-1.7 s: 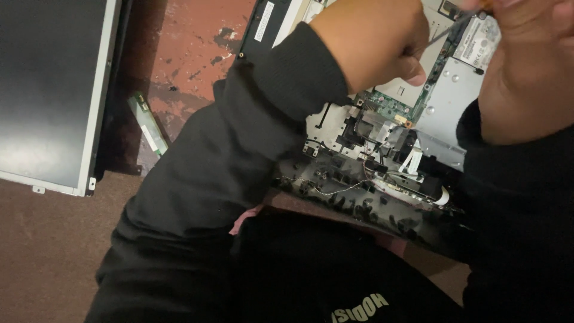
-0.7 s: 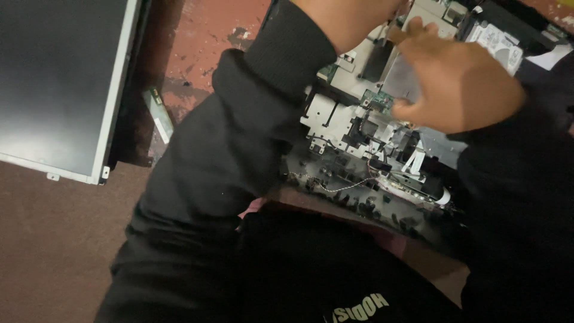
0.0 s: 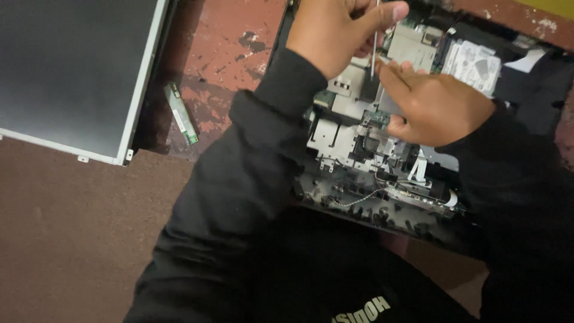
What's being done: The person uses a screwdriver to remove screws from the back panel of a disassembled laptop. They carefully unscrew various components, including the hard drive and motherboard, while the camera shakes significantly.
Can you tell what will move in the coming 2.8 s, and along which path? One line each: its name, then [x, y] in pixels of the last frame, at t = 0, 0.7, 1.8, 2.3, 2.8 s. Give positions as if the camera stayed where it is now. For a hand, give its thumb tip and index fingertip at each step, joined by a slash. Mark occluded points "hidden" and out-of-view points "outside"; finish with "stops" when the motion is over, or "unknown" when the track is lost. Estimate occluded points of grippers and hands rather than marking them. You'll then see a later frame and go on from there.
orange-handled screwdriver: [375, 27] outside [552, 74] [532, 37] outside
left hand: [397, 14]/[364, 41] [548, 69]/[521, 62] [444, 54]/[475, 39] [439, 71]/[466, 69] [439, 25]/[426, 40]
right hand: [399, 111]/[378, 68] outside outside/[523, 77] [543, 19]/[555, 6] outside

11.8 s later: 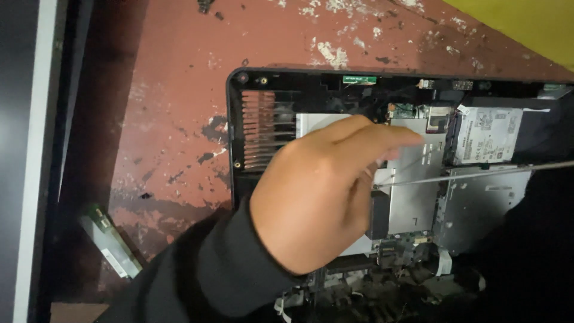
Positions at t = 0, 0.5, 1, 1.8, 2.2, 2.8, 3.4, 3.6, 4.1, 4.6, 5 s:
orange-handled screwdriver: [538, 168] outside outside outside outside outside outside outside outside outside outside
open black laptop chassis: [430, 215] [430, 215] [430, 215] [430, 215] [430, 215] [430, 215] [430, 215] [430, 215] [430, 215] [430, 215] [447, 213]
left hand: [354, 164]/[415, 139] [362, 158]/[371, 113] [386, 267]/[417, 147] [374, 216]/[406, 137] [369, 234]/[403, 143] [349, 247]/[396, 137] [364, 249]/[405, 138] [364, 253]/[403, 137] [356, 242]/[396, 135] [358, 246]/[378, 147] [378, 232]/[375, 145]

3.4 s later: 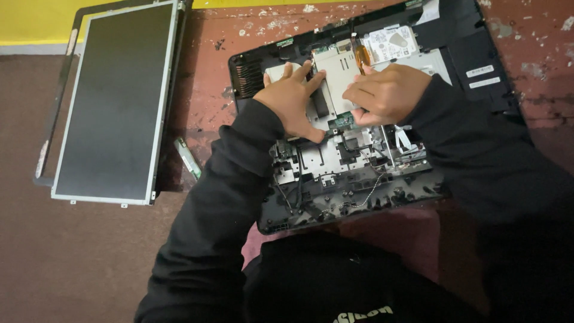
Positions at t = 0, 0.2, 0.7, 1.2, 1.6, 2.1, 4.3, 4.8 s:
orange-handled screwdriver: [369, 79] [369, 79] [369, 79] [389, 78] [508, 146] [483, 185] [327, 117] [316, 118]
open black laptop chassis: [377, 115] [377, 115] [377, 115] [377, 115] [385, 112] [402, 108] [370, 109] [370, 109]
left hand: [323, 141]/[324, 71] [322, 141]/[324, 71] [323, 144]/[322, 73] [331, 153]/[320, 86] [349, 146]/[321, 88] [377, 135]/[329, 94] [368, 133]/[371, 135] [367, 129]/[369, 133]
right hand: [357, 98]/[354, 97] [357, 100]/[362, 99] [352, 103]/[352, 82] [387, 62]/[392, 62] [509, 123]/[503, 125] [459, 183]/[479, 181] [416, 84]/[425, 103] [385, 84]/[415, 102]

